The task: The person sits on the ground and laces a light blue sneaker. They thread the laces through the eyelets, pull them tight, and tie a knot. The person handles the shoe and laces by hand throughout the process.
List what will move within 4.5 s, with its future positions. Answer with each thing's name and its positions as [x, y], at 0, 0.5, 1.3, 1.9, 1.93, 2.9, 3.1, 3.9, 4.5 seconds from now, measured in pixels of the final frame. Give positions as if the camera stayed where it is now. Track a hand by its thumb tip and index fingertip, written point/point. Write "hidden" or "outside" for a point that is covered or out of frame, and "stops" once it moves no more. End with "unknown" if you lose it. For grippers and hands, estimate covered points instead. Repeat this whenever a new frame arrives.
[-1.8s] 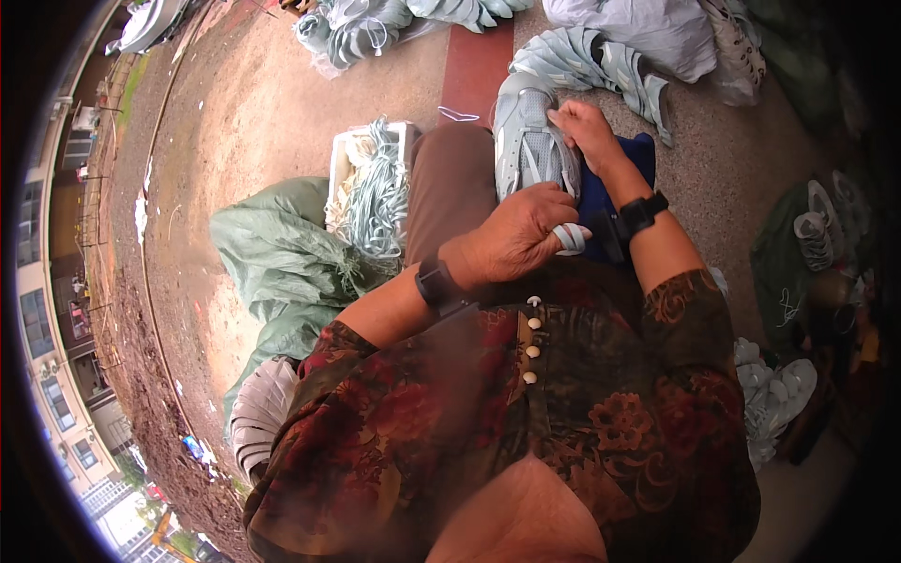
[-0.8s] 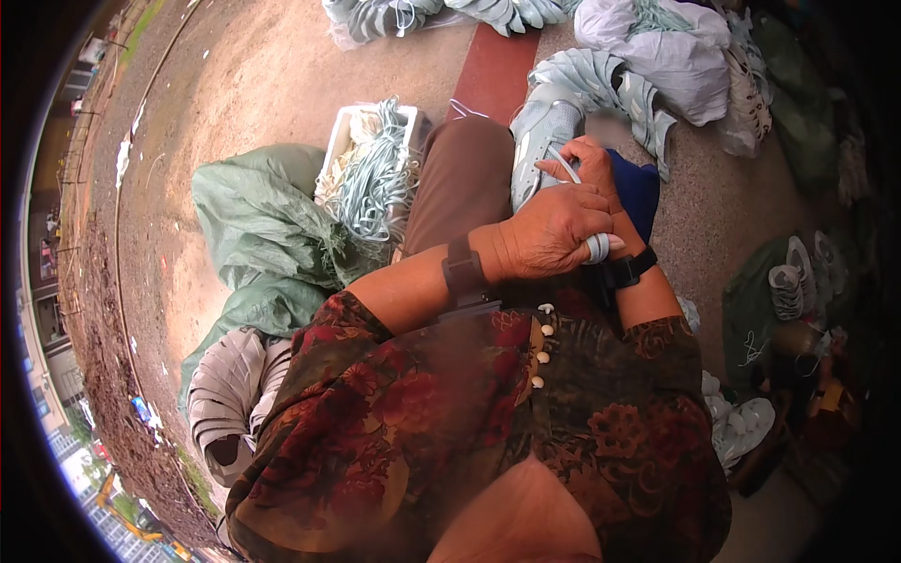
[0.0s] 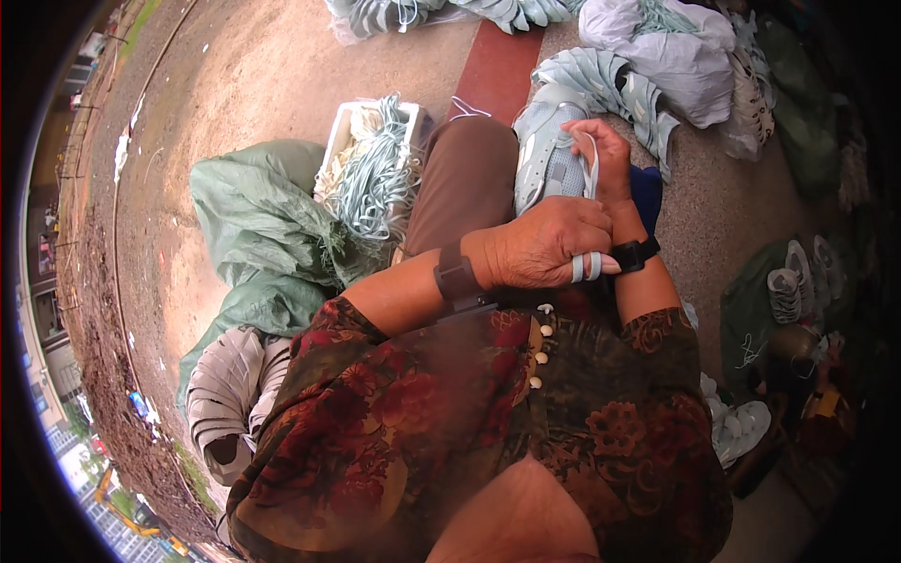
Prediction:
light blue shoelace: [591, 175] [595, 188] [561, 151] [561, 151] [562, 152] [552, 145] [550, 144] [561, 149] [558, 143]
left hand: [611, 271]/[594, 259] [607, 269]/[582, 254] [460, 150]/[459, 140] [519, 150]/[525, 149] [520, 153]/[526, 153] [269, 242]/[267, 245] [330, 213]/[318, 222] [524, 153]/[515, 158] [538, 133]/[531, 140]
right hand: [581, 131]/[574, 133] [570, 173]/[567, 165] [630, 189]/[631, 175] [594, 174]/[587, 165] [593, 178]/[586, 168] [747, 330]/[748, 332] [704, 279]/[706, 286] [581, 154]/[591, 162] [577, 169]/[581, 160]

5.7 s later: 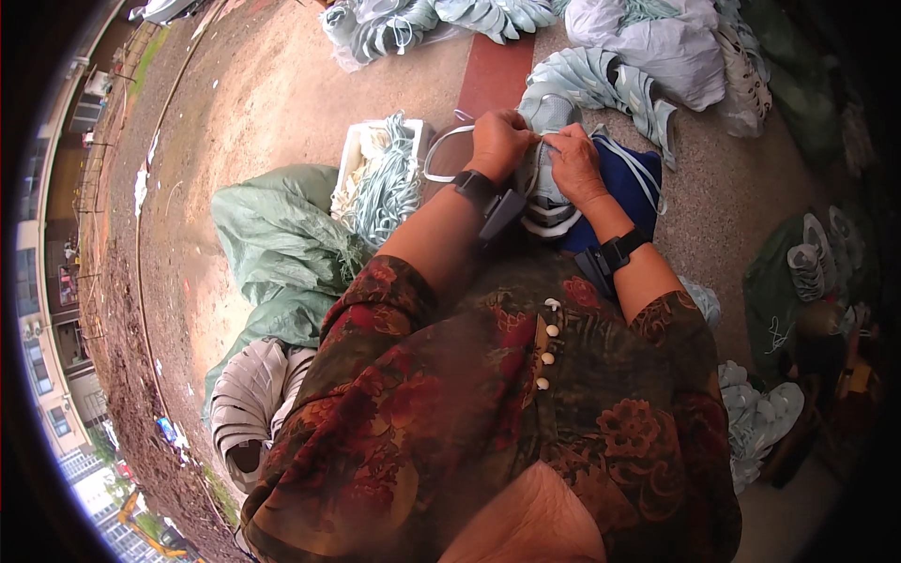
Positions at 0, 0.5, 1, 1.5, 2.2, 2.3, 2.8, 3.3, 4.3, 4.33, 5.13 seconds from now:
light blue sneaker: [543, 163] [540, 164] [547, 160] [564, 159] [550, 161] stops
light blue shoelace: [541, 137] [535, 139] [554, 148] [587, 144] [549, 149] [552, 146] [556, 141] [556, 142] [555, 147] stops
left hand: [533, 136]/[527, 135] [528, 147]/[526, 143] [520, 144]/[518, 142] [566, 147]/[560, 147] [351, 196]/[350, 194] [418, 149]/[417, 147] [534, 142]/[533, 135] [535, 137]/[530, 140] [464, 133]/[460, 135] [457, 135]/[454, 137] [355, 185]/[353, 176]
right hand: [551, 152]/[547, 142] [540, 150]/[544, 146] [572, 182]/[573, 187] [594, 181]/[599, 188] [682, 211]/[688, 205] [639, 173]/[642, 162] [576, 138]/[576, 146] [573, 140]/[580, 152] [647, 172]/[648, 163] [654, 177]/[654, 168] [738, 234]/[738, 230]

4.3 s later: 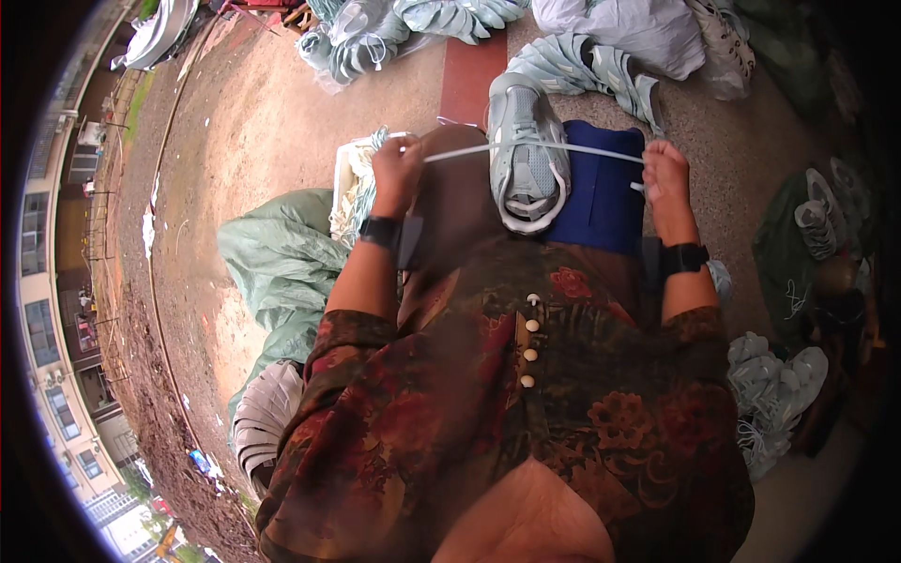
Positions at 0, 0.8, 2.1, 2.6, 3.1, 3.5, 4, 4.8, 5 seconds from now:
light blue shoelace: [528, 141] [525, 143] [529, 141] [524, 137] [528, 136] [533, 134] [499, 131] [544, 142] [556, 138]
left hand: [431, 145]/[429, 147] [344, 207]/[340, 199] [499, 150]/[494, 157] [497, 141]/[497, 149] [509, 150]/[501, 146] [521, 157]/[508, 154] [498, 151]/[497, 149] [533, 153]/[532, 146] [549, 152]/[547, 143]
right hand: [635, 153]/[635, 144] [734, 199]/[734, 194] [557, 144]/[569, 148] [547, 139]/[552, 139] [549, 155]/[557, 146] [563, 151]/[561, 142] [504, 146]/[505, 147] [556, 150]/[554, 139] [559, 146]/[560, 137]

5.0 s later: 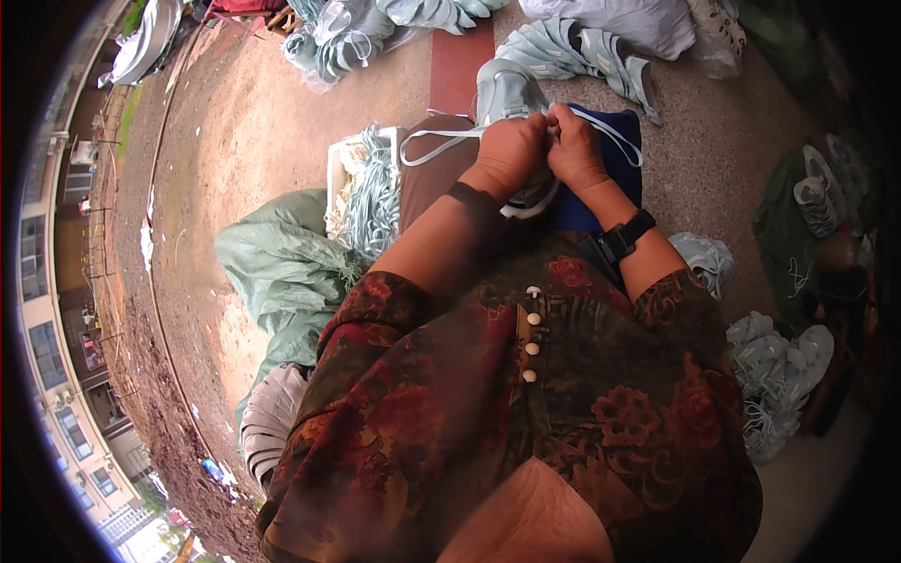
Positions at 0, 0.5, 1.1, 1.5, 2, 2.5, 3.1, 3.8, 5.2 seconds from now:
light blue shoelace: [548, 122] [533, 120] [526, 127] [527, 127] [527, 126] [525, 126] [527, 126] [537, 125] [509, 125]
left hand: [541, 137]/[538, 128] [516, 153]/[518, 151] [507, 154]/[503, 153] [495, 152]/[492, 152] [510, 142]/[507, 144] [506, 141]/[507, 143] [515, 142]/[518, 136] [523, 118]/[520, 116] [506, 160]/[504, 155]
right hand: [551, 131]/[551, 121] [551, 130]/[548, 123] [543, 156]/[545, 160] [532, 149]/[539, 150] [534, 138]/[538, 149] [534, 138]/[537, 148] [540, 138]/[541, 148] [545, 135]/[544, 144] [527, 139]/[530, 139]

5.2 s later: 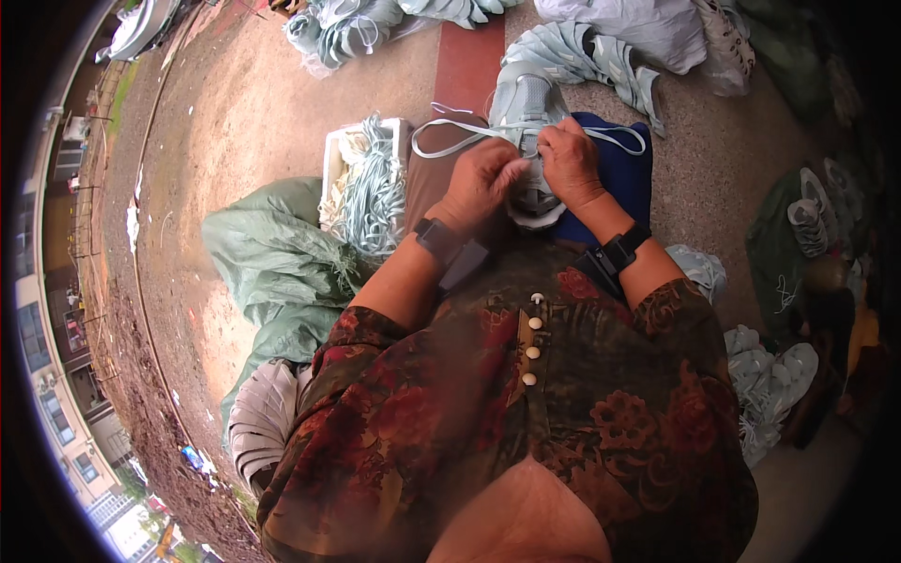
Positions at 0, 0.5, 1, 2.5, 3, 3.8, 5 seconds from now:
left hand: [522, 166]/[520, 161] [520, 150]/[516, 150] [491, 138]/[487, 137] [501, 137]/[490, 125] [516, 120]/[517, 137] [516, 125]/[517, 139] [508, 126]/[500, 129]
right hand: [542, 145]/[546, 145] [545, 147]/[544, 145] [535, 158]/[537, 137] [565, 137]/[570, 140] [563, 119]/[562, 123] [560, 138]/[564, 141] [582, 131]/[576, 125]

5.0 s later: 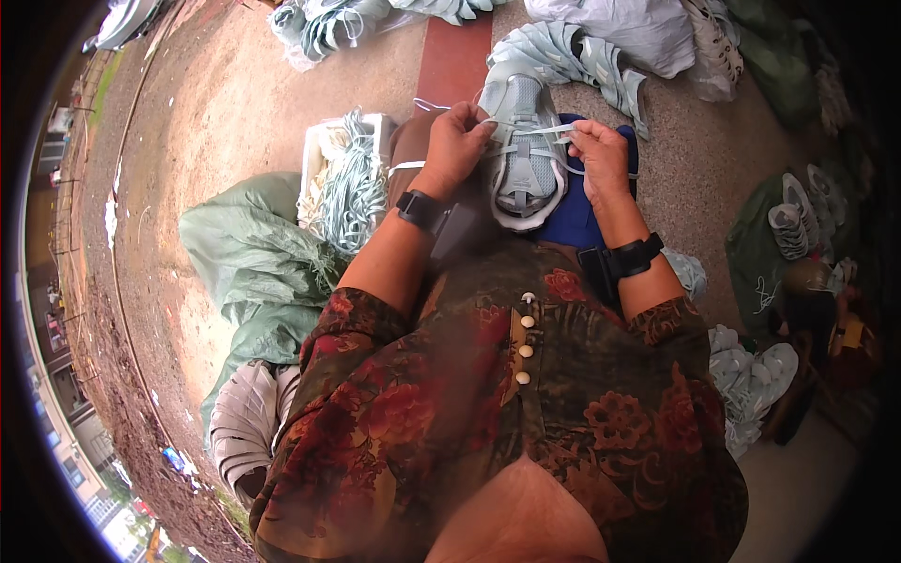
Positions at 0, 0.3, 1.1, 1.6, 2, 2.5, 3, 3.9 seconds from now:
left hand: [495, 125]/[487, 129] [494, 123]/[493, 137] [491, 124]/[478, 130] [405, 133]/[399, 125] [500, 161]/[495, 127] [505, 145]/[498, 135] [508, 145]/[500, 137] [508, 137]/[496, 135]
right hand: [570, 133]/[564, 127] [566, 133]/[559, 129] [575, 128]/[577, 121] [649, 162]/[654, 155] [553, 167]/[556, 137] [551, 139]/[547, 131] [537, 137]/[530, 132] [540, 133]/[545, 135]

